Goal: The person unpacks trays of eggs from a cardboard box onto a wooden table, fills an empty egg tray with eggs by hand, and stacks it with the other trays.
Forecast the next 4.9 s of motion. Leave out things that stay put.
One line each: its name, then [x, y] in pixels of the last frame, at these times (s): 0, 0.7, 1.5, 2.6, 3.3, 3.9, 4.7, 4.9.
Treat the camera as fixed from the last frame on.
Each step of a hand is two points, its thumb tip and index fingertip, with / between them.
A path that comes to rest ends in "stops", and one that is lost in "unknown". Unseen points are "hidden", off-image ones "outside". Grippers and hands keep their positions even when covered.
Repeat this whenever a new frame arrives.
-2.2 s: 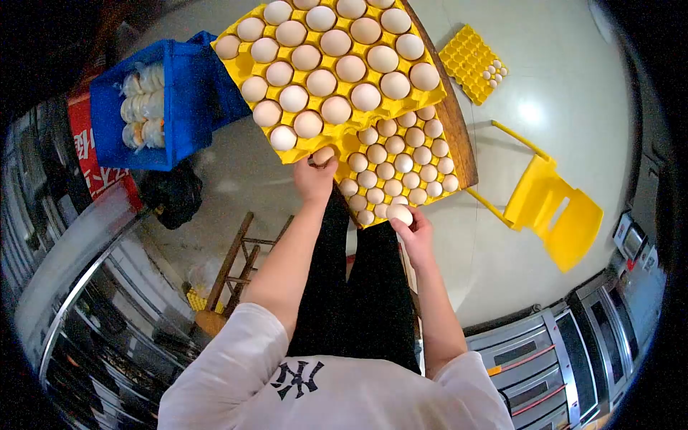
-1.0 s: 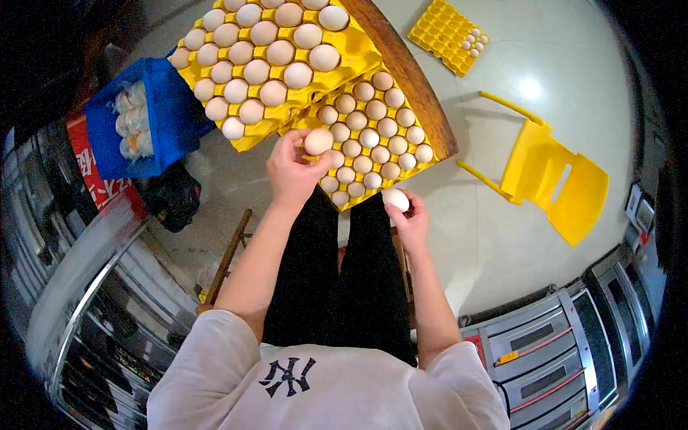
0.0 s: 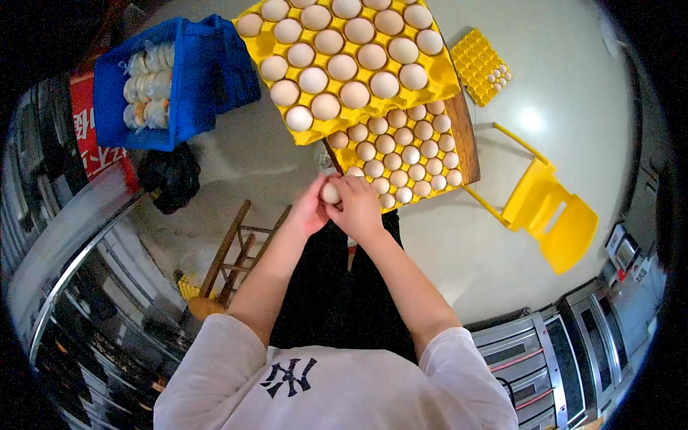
white egg: [331, 192] [294, 208] [293, 202] [289, 206] [302, 206] [345, 205] [327, 154] [324, 112]
light brown egg: [325, 106] [325, 106] [325, 106] [364, 156] [349, 159] stops
left hand: [320, 174]/[337, 175] [290, 190]/[296, 193] [288, 184]/[294, 188] [288, 189]/[292, 192] [307, 194]/[308, 192] [350, 194]/[354, 191] [340, 165]/[325, 141] [332, 125]/[319, 97]
right hand: [331, 200]/[337, 179] [437, 49]/[444, 43] [398, 107]/[422, 76] [349, 158]/[373, 147] [337, 179]/[346, 169] [380, 193]/[392, 184] [433, 110]/[443, 106] [443, 107]/[454, 103]

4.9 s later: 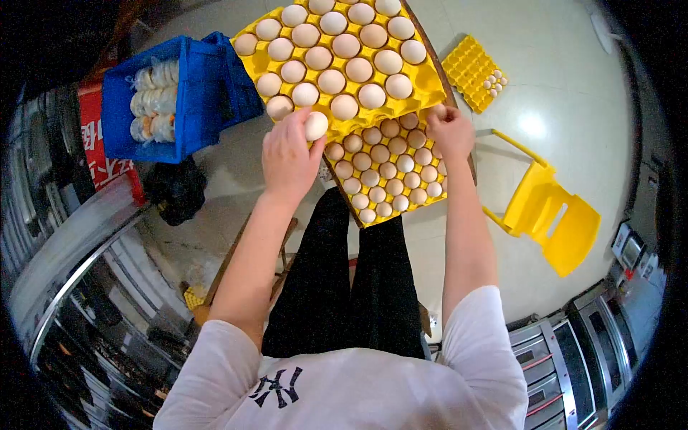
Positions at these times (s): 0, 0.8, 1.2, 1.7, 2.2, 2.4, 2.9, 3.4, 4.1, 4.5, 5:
brown egg: [437, 113] [424, 75] stops
left hand: [322, 138]/[308, 112] [297, 159]/[277, 133] [287, 160]/[270, 139] [303, 199]/[296, 186] [300, 278]/[293, 273] [310, 273]/[304, 268] [302, 288]/[300, 279] [249, 308]/[249, 300] [245, 309]/[247, 301] [256, 308]/[257, 303] [322, 324]/[315, 312]
right hand: [432, 116]/[443, 111] [421, 85]/[434, 70] [424, 87]/[436, 69] [426, 151]/[444, 131] [459, 245]/[468, 232] [470, 251]/[474, 246] [422, 275]/[425, 274] [359, 275]/[368, 272] [376, 293]/[385, 285] [399, 270]/[404, 259] [352, 127]/[342, 110]

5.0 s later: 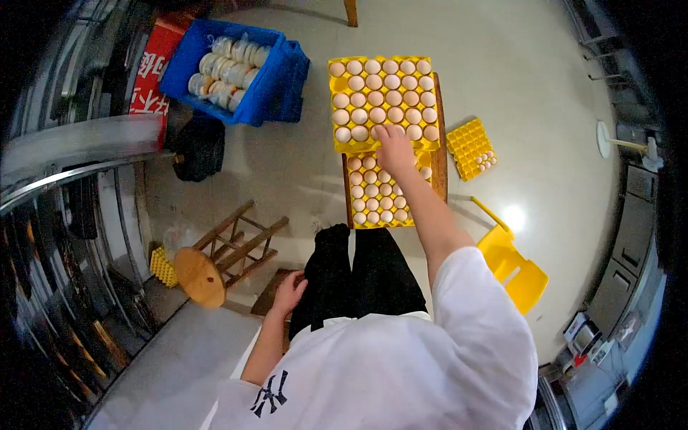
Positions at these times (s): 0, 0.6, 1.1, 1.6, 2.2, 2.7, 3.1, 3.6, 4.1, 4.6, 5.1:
light brown egg: [378, 132] [395, 156] [427, 170] [431, 164] [438, 161] hidden hidden hidden hidden hidden hidden
left hand: [304, 281]/[300, 272] [296, 280]/[293, 275] [300, 280]/[297, 275] [310, 277]/[305, 272] [330, 255]/[324, 251] [331, 244]/[327, 241] [323, 240]/[320, 237] [287, 216]/[287, 212] [234, 228]/[234, 228] [274, 177]/[276, 177] [372, 52]/[369, 44]
right hand: [383, 143]/[381, 131] [388, 164]/[402, 148] [426, 169]/[431, 166] [430, 161]/[437, 158] [434, 156]/[442, 152] [446, 122]/[442, 121] [443, 140]/[445, 138] [434, 226]/[440, 225] [380, 299]/[381, 307] [408, 241]/[408, 243] [397, 145]/[391, 148]

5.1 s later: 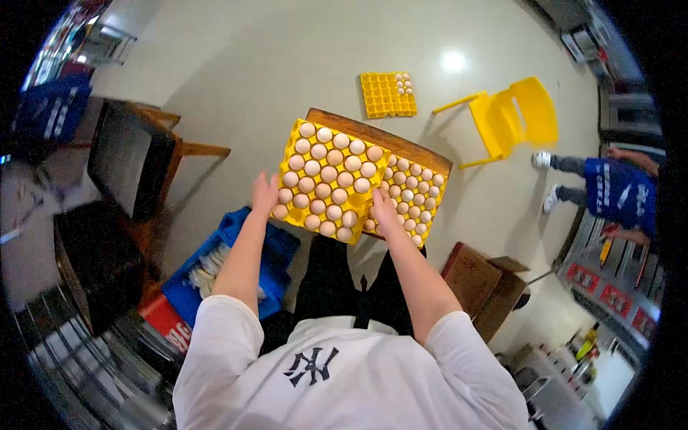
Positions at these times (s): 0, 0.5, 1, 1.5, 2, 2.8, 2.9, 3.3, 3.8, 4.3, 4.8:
white egg: [349, 219] [347, 219] [347, 247] [350, 269] [350, 278] [349, 266] [349, 264] hidden hidden hidden hidden
brown egg: [374, 154] [376, 153] [397, 196] [401, 254] [393, 264] [390, 251] [391, 249] hidden hidden hidden hidden
yellow tray of eggs: [328, 180] [328, 180] [340, 201] [364, 236] [359, 250] [356, 239] [348, 243] stops
left hand: [275, 175]/[264, 172] [298, 161]/[307, 163] [309, 172]/[311, 175] [350, 205]/[347, 208] [348, 217]/[344, 222] [328, 230]/[325, 226] [308, 240]/[307, 234] [203, 234]/[214, 222] [128, 128]/[134, 122] [159, 37]/[170, 47] [168, 36]/[182, 49]
right hand: [372, 192]/[370, 195] [370, 182]/[366, 188] [380, 215]/[380, 212] [387, 267]/[384, 259] [383, 273]/[378, 265] [358, 265]/[358, 268] [344, 270]/[346, 273] [302, 265]/[308, 267] [249, 136]/[260, 140] [239, 58]/[251, 74] [241, 67]/[248, 80]

